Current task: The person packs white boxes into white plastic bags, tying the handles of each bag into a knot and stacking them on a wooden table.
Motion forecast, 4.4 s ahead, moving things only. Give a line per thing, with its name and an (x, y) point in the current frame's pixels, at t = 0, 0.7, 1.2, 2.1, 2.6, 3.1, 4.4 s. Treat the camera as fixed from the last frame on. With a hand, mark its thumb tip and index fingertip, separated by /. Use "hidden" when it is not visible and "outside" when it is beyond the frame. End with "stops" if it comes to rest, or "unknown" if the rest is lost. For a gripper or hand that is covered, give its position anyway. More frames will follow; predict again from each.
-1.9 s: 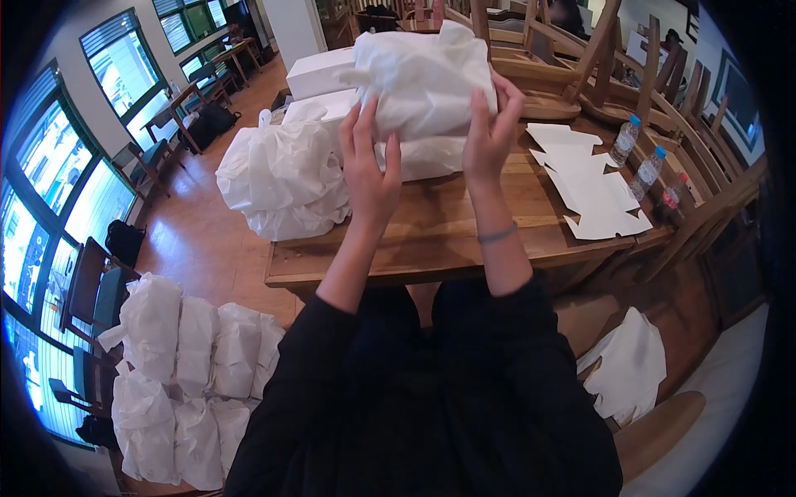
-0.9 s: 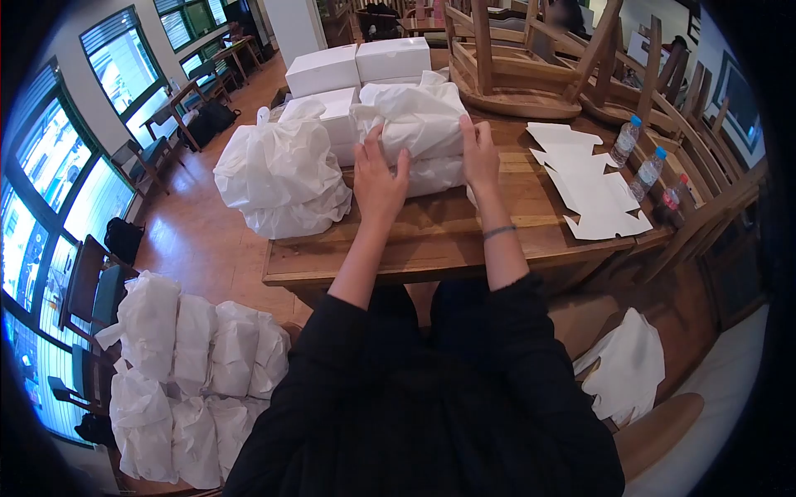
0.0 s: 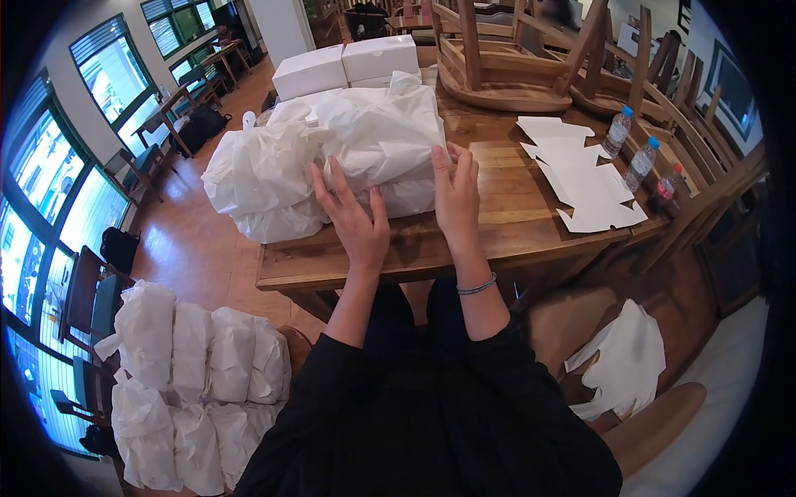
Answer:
white cardboard box: (311, 107) (311, 107) (311, 107) (296, 114) (286, 101) (271, 12) (501, 169)
left hand: (373, 188)/(333, 158) (392, 217)/(400, 207) (400, 226)/(405, 217) (400, 224)/(404, 214) (400, 222)/(405, 213) (402, 223)/(407, 215) (400, 215)/(417, 209)
right hand: (438, 149)/(449, 149) (409, 28)/(423, 16) (318, 111)/(310, 84) (323, 128)/(306, 90) (319, 107)/(297, 70) (302, 22)/outside (579, 201)/(607, 176)

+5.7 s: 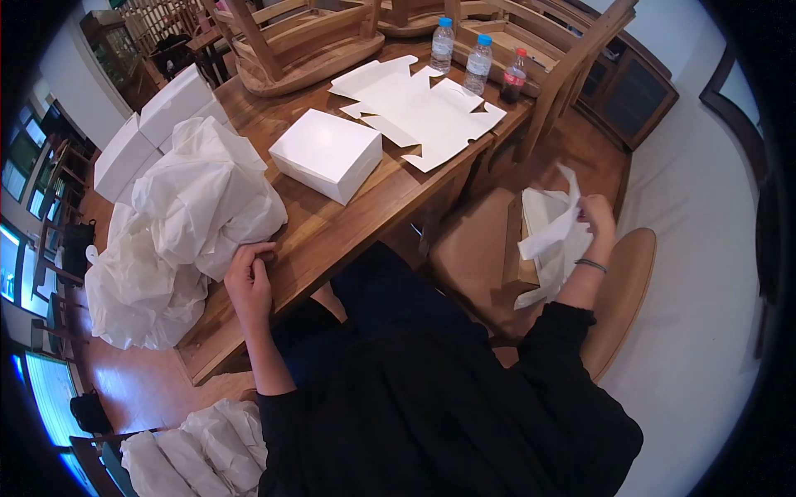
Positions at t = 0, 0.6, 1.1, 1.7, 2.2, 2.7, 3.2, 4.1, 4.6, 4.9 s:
white plastic bag: (560, 227) (343, 255) (292, 329) (277, 366) (281, 372) (300, 366) (297, 348) (307, 358) (305, 367) (299, 369)
left hand: (257, 259)/(269, 246) (328, 301)/(321, 296) (278, 341)/(283, 338) (296, 370)/(267, 368) (230, 379)/(236, 373) (277, 402)/(283, 391) (244, 442)/(236, 429) (309, 379)/(291, 351) (301, 383)/(300, 359) (270, 377)/(257, 370)
right hand: (579, 203)/(577, 210) (320, 287)/(328, 284) (344, 281)/(348, 288) (327, 306)/(319, 293) (316, 328)/(319, 314) (329, 394)/(307, 398) (317, 366)/(295, 358) (339, 329)/(306, 357) (304, 365)/(275, 354) (303, 198)/(295, 122)

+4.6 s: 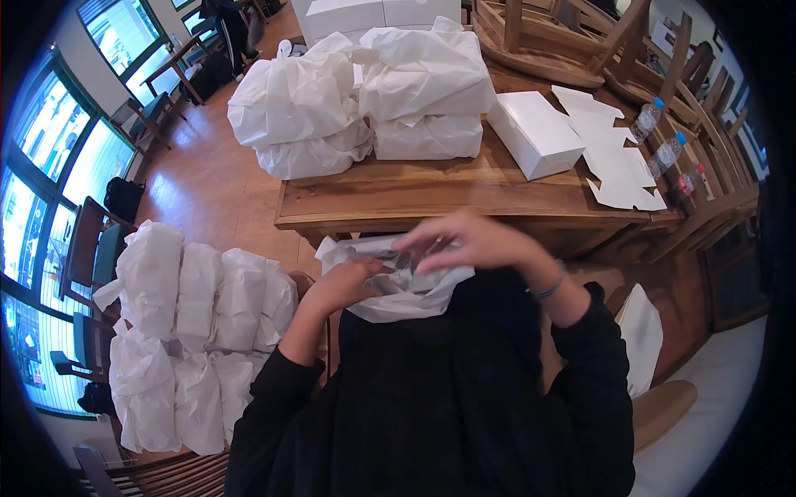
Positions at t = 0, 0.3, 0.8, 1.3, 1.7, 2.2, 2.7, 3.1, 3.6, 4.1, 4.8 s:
white cardboard box: (535, 133) (535, 133) (532, 125) (427, 234) (370, 293) (374, 285) (369, 290) (369, 289) (372, 280) (357, 288) (373, 286)
white plastic bag: (396, 283) (411, 274) (405, 274) (361, 284) (452, 261) (446, 260) (445, 261) (372, 247) (359, 280) (378, 284) (382, 272)
left hand: (377, 295)/(394, 275) (373, 263)/(367, 248) (360, 274)/(351, 236) (352, 270)/(348, 253) (327, 264)/(323, 250) (307, 268)/(314, 269) (324, 287)/(327, 275) (305, 295)/(316, 264) (309, 301)/(326, 260) (315, 282)/(316, 222) (343, 273)/(344, 217)
right hand: (427, 271)/(404, 245) (516, 145)/(540, 89) (533, 136)/(566, 96) (430, 285)/(463, 191) (408, 318)/(378, 277) (412, 315)/(377, 265) (406, 317)/(372, 271) (412, 317)/(362, 279) (408, 310)/(362, 265) (378, 315)/(344, 272) (381, 307)/(361, 269)

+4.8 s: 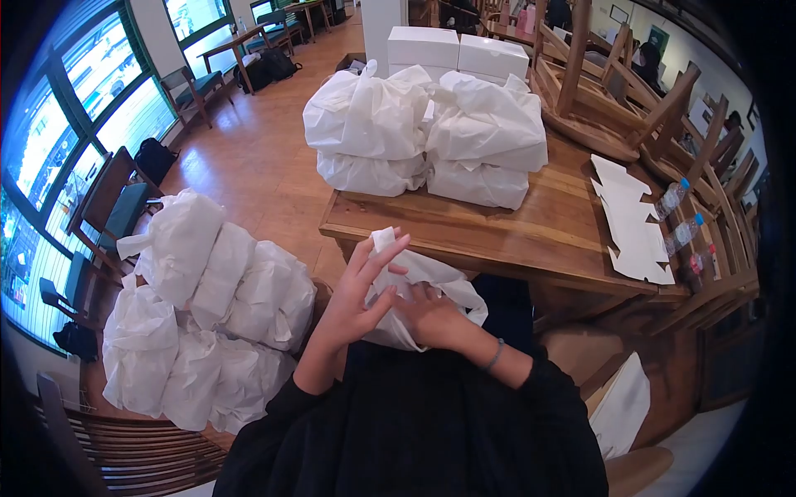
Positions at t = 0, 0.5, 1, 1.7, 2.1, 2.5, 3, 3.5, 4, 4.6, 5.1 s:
white cardboard box: (405, 306) (420, 307) (428, 303) (437, 297) (439, 295) (447, 291) hidden hidden hidden hidden hidden
white plastic bag: (417, 296) (410, 306) (417, 298) (429, 303) (444, 302) (455, 301) (441, 312) (428, 308) (427, 310) (422, 311) (418, 315)
left hand: (388, 287)/(405, 237) (366, 292)/(388, 253) (390, 313)/(422, 302) (427, 332)/(452, 310) (441, 329)/(450, 308) (423, 316)/(433, 299) (416, 295)/(398, 238) (415, 262)/(412, 246) (424, 292)/(429, 278) (410, 275)/(413, 286) (422, 282)/(422, 280)
right hand: (402, 328)/(392, 290) (467, 320)/(465, 304) (470, 310)/(471, 300) (487, 301)/(497, 289) (514, 300)/(508, 295) (528, 301)/(536, 297) (469, 294)/(465, 293) (437, 301)/(431, 288) (436, 301)/(446, 289) (425, 307)/(445, 305) (425, 313)/(438, 311)

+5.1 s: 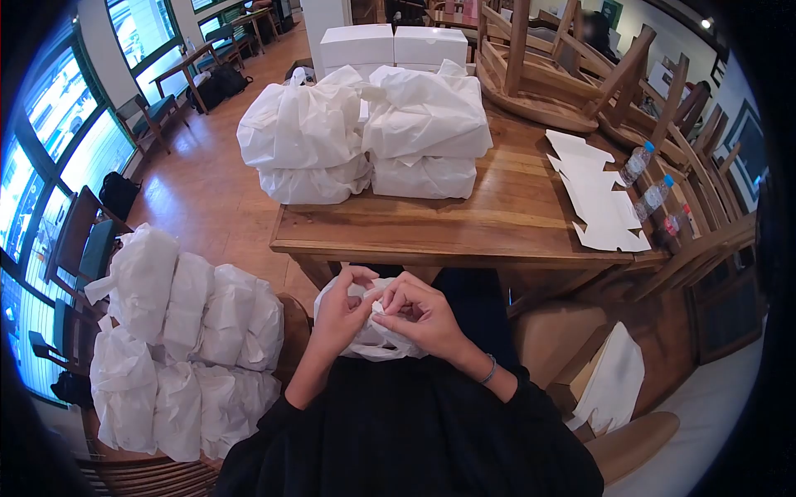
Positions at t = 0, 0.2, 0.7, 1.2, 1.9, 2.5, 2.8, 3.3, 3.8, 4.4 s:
left hand: (373, 288)/(374, 286) (375, 314)/(377, 303) (372, 313)/(362, 296) (385, 315)/(378, 299) (373, 309)/(379, 302) (378, 313)/(378, 308) (387, 321)/(384, 309) (381, 317)/(390, 310) (380, 321)/(385, 318) (369, 361)/(367, 358)
right hand: (378, 320)/(391, 316) (381, 314)/(392, 310) (387, 296)/(398, 290) (397, 287)/(411, 287) (397, 288)/(411, 288) (396, 291)/(410, 291) (396, 288)/(407, 289) (395, 288)/(406, 287) (398, 287)/(408, 286) (418, 277)/(428, 280)

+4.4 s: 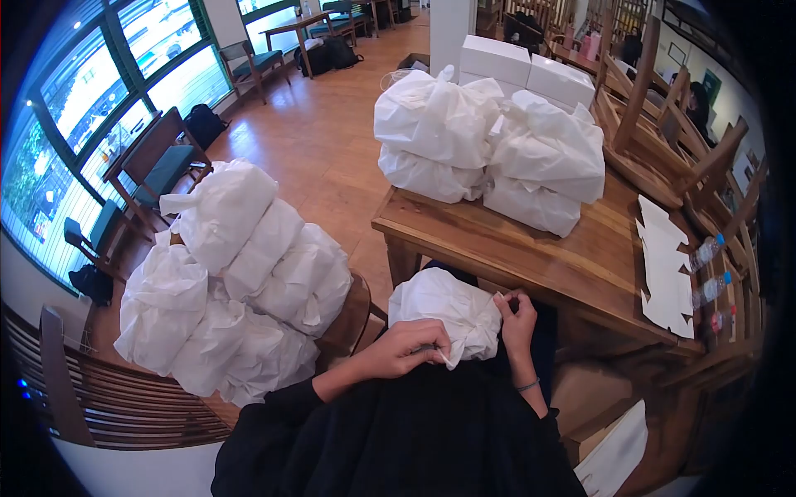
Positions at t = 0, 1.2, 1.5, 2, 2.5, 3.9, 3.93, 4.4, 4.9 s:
white plastic bag: (444, 316) (446, 312) (451, 317) (575, 321) (669, 223) (625, 193) (624, 192) (621, 190) (645, 208)
left hand: (440, 359)/(441, 355) (405, 272)/(407, 271) (404, 300)/(412, 292) (497, 368)/(516, 307) (634, 244)/(630, 191) (601, 214)/(599, 174) (601, 215)/(598, 175) (602, 216)/(598, 175) (626, 231)/(647, 207)
right hand: (498, 296)/(505, 301) (471, 318)/(492, 306) (471, 351)/(499, 299) (579, 391)/(607, 311) (666, 261)/(682, 236) (636, 206)/(645, 196) (635, 205)/(642, 195) (630, 200)/(634, 192) (652, 204)/(677, 206)

